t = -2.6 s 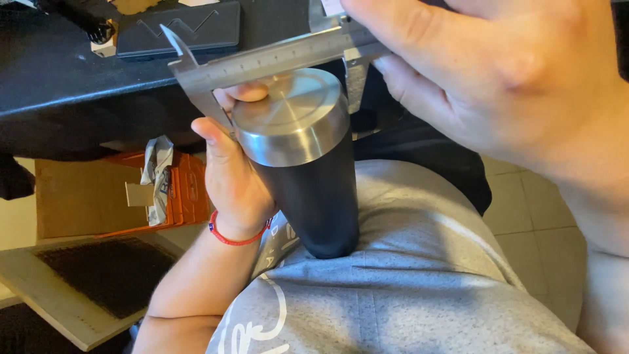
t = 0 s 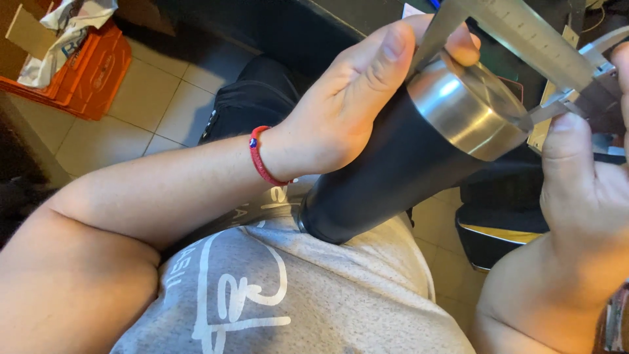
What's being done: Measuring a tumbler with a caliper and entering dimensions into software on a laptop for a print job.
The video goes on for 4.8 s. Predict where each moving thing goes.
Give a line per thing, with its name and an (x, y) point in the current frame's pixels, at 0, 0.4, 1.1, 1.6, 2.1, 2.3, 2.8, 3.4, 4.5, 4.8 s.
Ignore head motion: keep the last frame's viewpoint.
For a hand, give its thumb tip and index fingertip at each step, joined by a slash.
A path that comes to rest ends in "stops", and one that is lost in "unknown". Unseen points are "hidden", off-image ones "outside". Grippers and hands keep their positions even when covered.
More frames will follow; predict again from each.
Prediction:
black and steel tumbler: (413, 157) (422, 154) (431, 145) (451, 143) (449, 155) (439, 146) (404, 131) (391, 206) (374, 230) (376, 231)
steel vernier caliper: (531, 39) (536, 51) (557, 130) (468, 185) (462, 148) (458, 125) (464, 81) (433, 106) (402, 150) (401, 151)
left hand: (397, 43)/(475, 46) (405, 40)/(474, 48) (408, 58)/(469, 22) (414, 123)/(468, 19) (421, 105)/(472, 19) (412, 72)/(462, 15) (384, 28)/(440, 20) (381, 90)/(431, 129) (361, 139)/(378, 144) (363, 139)/(381, 145)
right hand: (571, 113)/(624, 59) (570, 112)/(622, 54) (585, 152)/(600, 153) (515, 179)/(534, 163) (508, 165)/(514, 131) (503, 143)/(502, 110) (492, 112)/(479, 84) (458, 136)/(449, 144) (421, 171)/(400, 168) (422, 174)/(399, 170)

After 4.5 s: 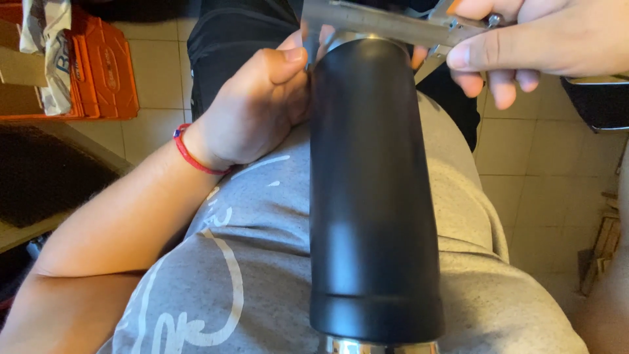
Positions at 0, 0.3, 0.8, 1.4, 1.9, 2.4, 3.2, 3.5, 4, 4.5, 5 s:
black and steel tumbler: (370, 192) (372, 194) (369, 195) (367, 194) (374, 189) (379, 181) (371, 199) (364, 198) (326, 191) (320, 190) (344, 193)
steel vernier caliper: (413, 29) (411, 33) (409, 40) (406, 40) (441, 29) (453, 10) (426, 35) (400, 44) stops
left hand: (302, 57)/(344, 49) (302, 56)/(349, 48) (294, 53)/(349, 67) (296, 50)/(347, 69) (296, 62)/(333, 62) (302, 55)/(333, 61) (295, 64)/(352, 60) (306, 61)/(351, 69) (277, 61)/(309, 54) (272, 56)/(304, 55) (301, 35)/(359, 43)
right hand: (453, 56)/(419, 62) (455, 60)/(418, 66) (454, 62)/(419, 69) (451, 60)/(416, 72) (460, 59)/(432, 61) (468, 51)/(450, 53) (454, 66)/(430, 78) (439, 69)/(466, 89) unknown

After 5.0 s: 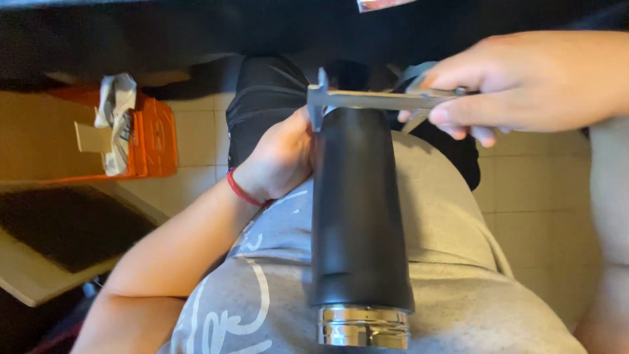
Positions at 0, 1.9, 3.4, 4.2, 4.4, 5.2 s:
black and steel tumbler: (359, 216) (157, 97) outside (266, 23) stops
steel vernier caliper: (393, 99) outside stops
left hand: (318, 101)/(361, 103) (230, 66)/(253, 63) outside (268, 3)/outside outside outside
right hand: (437, 113)/(449, 133) outside outside outside outside outside

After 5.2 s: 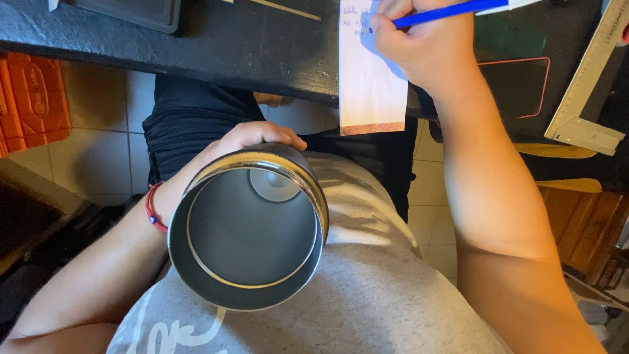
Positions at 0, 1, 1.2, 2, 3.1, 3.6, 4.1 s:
black and steel tumbler: (252, 216) (253, 218) (255, 219) (250, 112) hidden hidden hidden
blue pen with white cap: (457, 10) (455, 9) (452, 10) outside outside stops
left hand: (256, 180)/(286, 140) (256, 178)/(282, 139) (252, 185)/(281, 137) (277, 243)/(287, 137) (316, 184)/(335, 118) (111, 47)/outside outside
right hand: (374, 14)/(391, 33) (383, 14)/(397, 33) (384, 16)/(398, 32) (490, 1)/outside unknown

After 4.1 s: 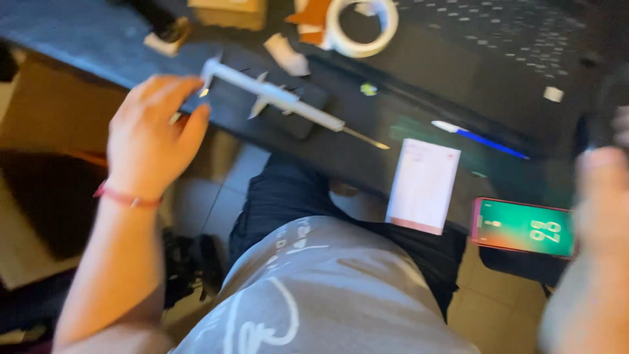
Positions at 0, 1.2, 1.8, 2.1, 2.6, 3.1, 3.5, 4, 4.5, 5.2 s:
steel vernier caliper: (273, 95) (287, 94) (251, 73) (256, 83) stops
left hand: (200, 106)/(201, 84) (230, 91)/(237, 87) (193, 119)/(196, 108) (277, 204)/(275, 206) (307, 212)/(314, 206) (474, 117)/(487, 70) (508, 75)/(486, 22) (507, 65)/(481, 30) (498, 75)/(481, 30) (501, 72)/(480, 31)
right hand: (596, 150)/(622, 116) (264, 104)/(262, 79) (218, 70)/(225, 63) (398, 118)/(408, 98) (585, 152)/(611, 119) (590, 154)/(619, 126) (593, 154)/(622, 126) (593, 152)/(619, 125) (588, 149)/(610, 124) (586, 147)/(607, 124)

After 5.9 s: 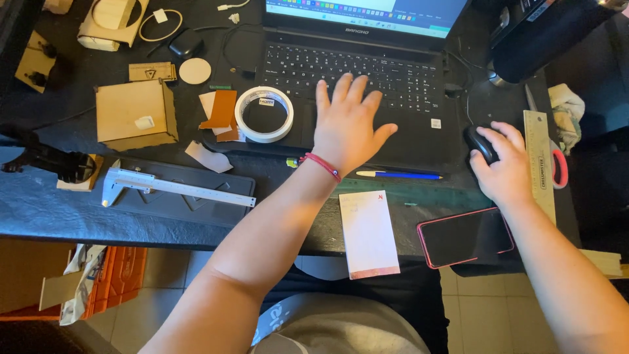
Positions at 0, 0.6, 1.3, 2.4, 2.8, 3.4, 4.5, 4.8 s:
left hand: (394, 126)/(376, 98) (407, 133)/(399, 110) stops

